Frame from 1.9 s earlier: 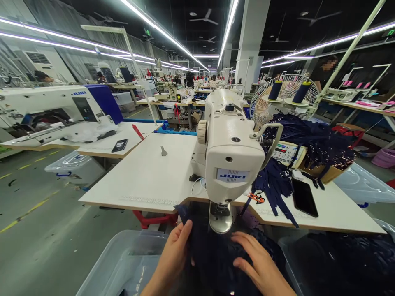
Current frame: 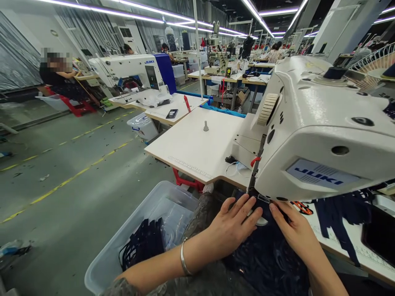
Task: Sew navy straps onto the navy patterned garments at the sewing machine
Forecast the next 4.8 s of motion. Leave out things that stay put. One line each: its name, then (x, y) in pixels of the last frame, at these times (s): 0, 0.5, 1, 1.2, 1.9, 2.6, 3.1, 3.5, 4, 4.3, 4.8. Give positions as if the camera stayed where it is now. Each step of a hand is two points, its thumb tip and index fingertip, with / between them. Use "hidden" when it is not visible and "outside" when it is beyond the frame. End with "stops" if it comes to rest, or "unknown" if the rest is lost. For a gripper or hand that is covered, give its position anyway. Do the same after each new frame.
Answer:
navy patterned garment: (264, 257) (265, 256) (265, 257) (265, 256) (266, 256) (263, 254) (266, 253) (253, 246) (263, 253) (261, 249) (265, 245)
left hand: (254, 227)/(261, 211) (254, 225)/(262, 210) (255, 226)/(262, 210) (255, 225)/(262, 210) (254, 225)/(261, 210) (255, 225)/(257, 207) (256, 227)/(257, 212) (205, 188)/(212, 181) (249, 226)/(262, 216) (247, 222)/(259, 209) (248, 220)/(258, 209)
right hand: (271, 208)/(264, 201) (270, 206)/(264, 200) (270, 206)/(264, 201) (270, 206)/(264, 201) (270, 205)/(263, 202) (274, 210)/(275, 209) (286, 240)/(283, 237) (266, 216)/(265, 220) (273, 203)/(273, 205) (271, 202)/(273, 202) (275, 201)/(275, 203)

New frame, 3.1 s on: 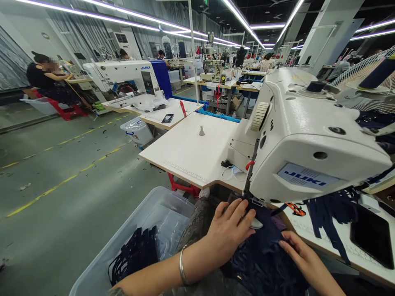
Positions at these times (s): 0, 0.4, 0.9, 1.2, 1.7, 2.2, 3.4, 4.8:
navy patterned garment: (262, 257) (250, 250) (260, 256) (258, 252) (262, 248) (272, 254) (267, 258) (257, 255)
navy strap with metal slider: hidden hidden hidden hidden hidden (334, 234) (295, 229) (275, 208)
left hand: (253, 230)/(253, 216) (202, 193)/(208, 186) (245, 229)/(257, 219) (244, 225)/(255, 212) (244, 224)/(254, 212) (238, 215)/(254, 209) (262, 228)/(260, 214) (249, 234)/(262, 227)
right hand: (282, 243)/(278, 240) (262, 219)/(261, 223) (268, 206)/(268, 208) (265, 205)/(268, 205) (269, 204)/(269, 206) (339, 228)/(337, 230) (311, 217)/(297, 217) (263, 207)/(263, 205)

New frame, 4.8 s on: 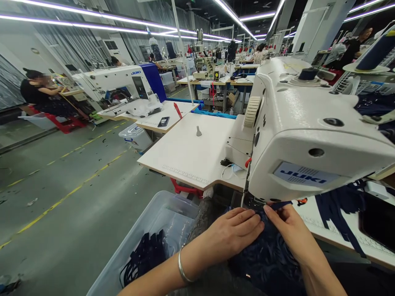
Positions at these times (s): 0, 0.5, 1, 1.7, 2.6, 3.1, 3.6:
navy patterned garment: (262, 257) (266, 256) (268, 254) (273, 253) (279, 250) (276, 246) (273, 251)
left hand: (252, 236)/(265, 227) (253, 234)/(265, 225) (259, 234)/(269, 223) (261, 232)/(267, 216) (270, 229)/(265, 210) (270, 231)/(262, 210) (266, 232)/(262, 217)
right hand: (265, 205)/(265, 202) (265, 205)/(266, 204) (271, 203)/(268, 193) (266, 201)/(262, 199) (262, 194)/(260, 186) (262, 196)/(257, 188) (263, 194)/(259, 185)

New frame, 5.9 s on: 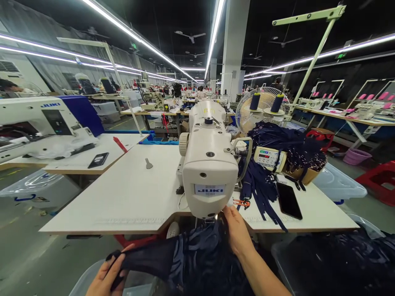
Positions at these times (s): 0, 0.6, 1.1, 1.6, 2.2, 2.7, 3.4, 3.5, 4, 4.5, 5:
navy patterned garment: (197, 263) (223, 289) outside outside outside outside outside outside outside outside (216, 290)
navy strap with metal slider: hidden (248, 236) (221, 264) (214, 278) (211, 278) (220, 274) (231, 251) (232, 250) (239, 279) (239, 272) (219, 229)
left hand: (126, 256)/(124, 252) (164, 254)/(164, 253) (207, 268)/(209, 266) (203, 274)/(211, 275) (202, 279)/(211, 285) (211, 290)/(218, 292) (213, 271)/(201, 273) (214, 270)/(204, 272) (219, 281)/(214, 285) (218, 277)/(215, 279) (204, 259)/(199, 242)
right hand: (225, 203)/(220, 204) (248, 226)/(247, 229) (213, 270)/(214, 267) (212, 269)/(211, 270) (216, 272)/(213, 283) (222, 263)/(219, 273) (235, 257)/(230, 253) (230, 270)/(222, 268) (225, 275)/(225, 274) (225, 272)/(223, 272) (213, 237)/(215, 235)

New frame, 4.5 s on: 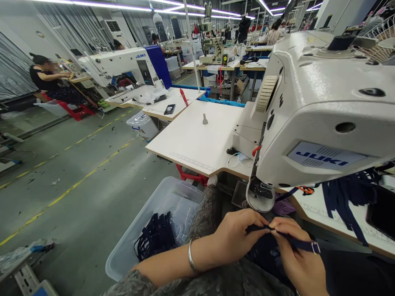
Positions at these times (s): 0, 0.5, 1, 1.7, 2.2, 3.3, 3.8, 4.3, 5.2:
navy patterned garment: (267, 257) (264, 239) (271, 239) (271, 236) (270, 236) (261, 233) (273, 233) (261, 241) (260, 242)
navy strap with metal slider: (296, 243) (278, 197) (277, 191) hidden hidden hidden hidden hidden hidden
left hand: (270, 233)/(265, 232) (255, 212)/(256, 198) (258, 218)/(269, 210) (264, 216)/(269, 203) (264, 211)/(268, 196) (265, 210)/(265, 194) (267, 209)/(268, 195) (210, 207)/(213, 213) (246, 232)/(250, 239)
right hand: (275, 233)/(274, 232) (268, 200)/(268, 199) (274, 190)/(273, 190) (271, 186)/(269, 186) (271, 181)/(266, 173) (264, 193)/(262, 194) unknown

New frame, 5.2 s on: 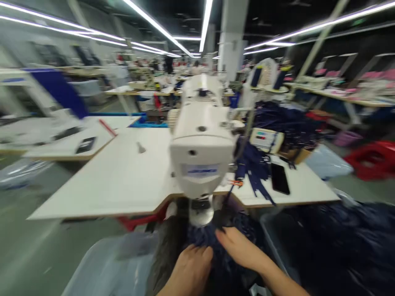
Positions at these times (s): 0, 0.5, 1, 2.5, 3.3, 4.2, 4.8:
navy patterned garment: (216, 259) (215, 233) (212, 259) (218, 243) (219, 241) (217, 246) (212, 248)
right hand: (217, 228)/(218, 244) (215, 220)/(216, 222) (204, 232)/(196, 229) (210, 195)/(209, 189) (209, 196)/(210, 200) (212, 196)/(213, 199) (211, 201)/(215, 201)

